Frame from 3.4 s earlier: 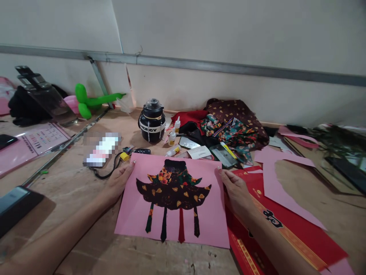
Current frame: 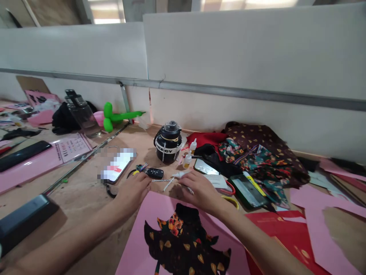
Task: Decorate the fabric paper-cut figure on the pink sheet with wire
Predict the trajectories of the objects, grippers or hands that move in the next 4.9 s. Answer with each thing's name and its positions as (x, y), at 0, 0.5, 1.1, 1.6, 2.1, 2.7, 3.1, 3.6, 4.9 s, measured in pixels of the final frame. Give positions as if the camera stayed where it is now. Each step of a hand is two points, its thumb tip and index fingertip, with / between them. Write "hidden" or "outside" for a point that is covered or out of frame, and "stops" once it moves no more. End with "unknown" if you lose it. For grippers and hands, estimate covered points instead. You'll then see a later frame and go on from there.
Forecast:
thin silver wire piece: (161, 181) (157, 183) (156, 183) (158, 179) (157, 189) (172, 209) (170, 215) (173, 223) (166, 208)
left hand: (150, 185)/(152, 184) (148, 183)/(150, 184) (148, 185)/(150, 186) (150, 181)/(150, 181) (154, 189)/(155, 180) (166, 213)/(166, 209) (165, 197)/(165, 221) (173, 221)/(172, 232) (159, 225)/(174, 214)
right hand: (181, 186)/(177, 185) (163, 183)/(166, 182) (165, 188)/(165, 185) (172, 178)/(168, 180) (188, 181)/(182, 176) (179, 199)/(174, 208) (180, 219)/(180, 230) (183, 222)/(185, 232) (167, 231)/(164, 201)

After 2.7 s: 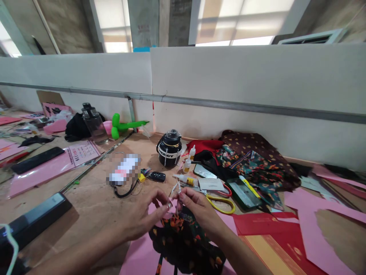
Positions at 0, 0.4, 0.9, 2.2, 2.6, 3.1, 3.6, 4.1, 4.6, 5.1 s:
thin silver wire piece: (174, 200) (173, 205) (175, 213) (169, 201) (166, 201) stops
left hand: (169, 205)/(169, 203) (168, 192)/(168, 213) (175, 211)/(174, 223) (163, 215)/(176, 207) (165, 204)/(173, 203) (167, 199)/(168, 212) stops
right hand: (180, 192)/(176, 201) (181, 210)/(181, 220) (183, 214)/(185, 222) (170, 223)/(167, 197) (182, 206)/(167, 192) (178, 216)/(166, 195) (185, 201)/(166, 193) (175, 216)/(166, 195) (180, 204)/(165, 196) unknown

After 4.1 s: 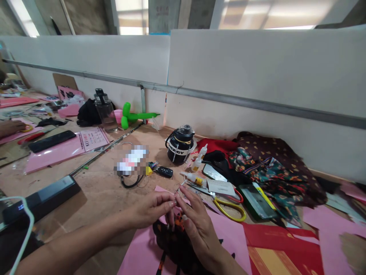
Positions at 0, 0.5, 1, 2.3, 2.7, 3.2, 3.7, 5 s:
thin silver wire piece: (176, 201) (174, 201) (175, 201) (173, 203) (176, 203) (176, 201) (175, 202) (190, 197)
left hand: (178, 203)/(178, 213) (177, 201)/(176, 212) (177, 202)/(178, 211) (174, 208)/(173, 214) (178, 205)/(176, 214) (176, 205)/(180, 212) (177, 206)/(177, 215) (192, 201)/(193, 207)
right hand: (184, 219)/(176, 195) (191, 207)/(173, 195) unknown

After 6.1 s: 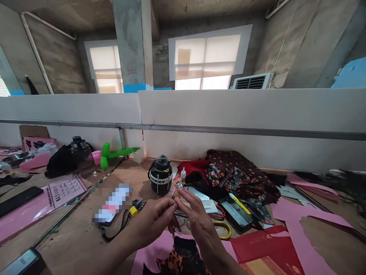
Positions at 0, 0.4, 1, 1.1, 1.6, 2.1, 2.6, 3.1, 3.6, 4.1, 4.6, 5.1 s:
right hand: (189, 221)/(175, 198) (201, 201)/(174, 198) (195, 207)/(175, 199) (186, 219)/(175, 199) (204, 189)/(180, 193) (197, 205)/(176, 195) (199, 198)/(175, 195) (200, 194)/(175, 196) (190, 207)/(175, 196) (189, 201)/(182, 194) (178, 217)/(175, 197) (195, 195)/(172, 193)

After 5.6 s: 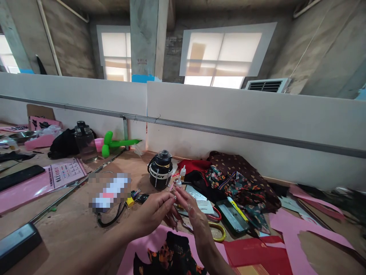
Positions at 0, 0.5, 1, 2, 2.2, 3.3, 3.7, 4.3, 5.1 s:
right hand: (188, 206)/(175, 192) (194, 198)/(175, 191) (190, 202)/(175, 192) (198, 200)/(175, 194) (196, 202)/(174, 194) (197, 200)/(175, 194) (193, 203)/(175, 194) stops

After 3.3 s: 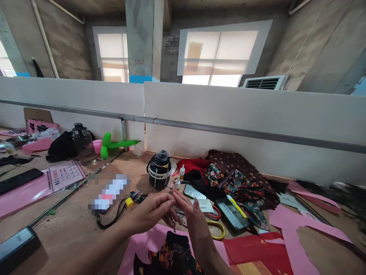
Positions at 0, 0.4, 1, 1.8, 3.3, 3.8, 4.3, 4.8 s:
left hand: (175, 201)/(176, 210) (175, 201)/(176, 211) (176, 202)/(176, 211) (175, 203)/(176, 212) (173, 202)/(173, 212) (173, 206)/(173, 219) (172, 208)/(170, 218) (175, 201)/(177, 212)
right hand: (194, 199)/(173, 194) (190, 202)/(173, 193) (190, 201)/(172, 195) (190, 201)/(172, 195) (187, 199)/(169, 195) (173, 223)/(172, 198) (175, 224)/(171, 201) (196, 194)/(175, 193)

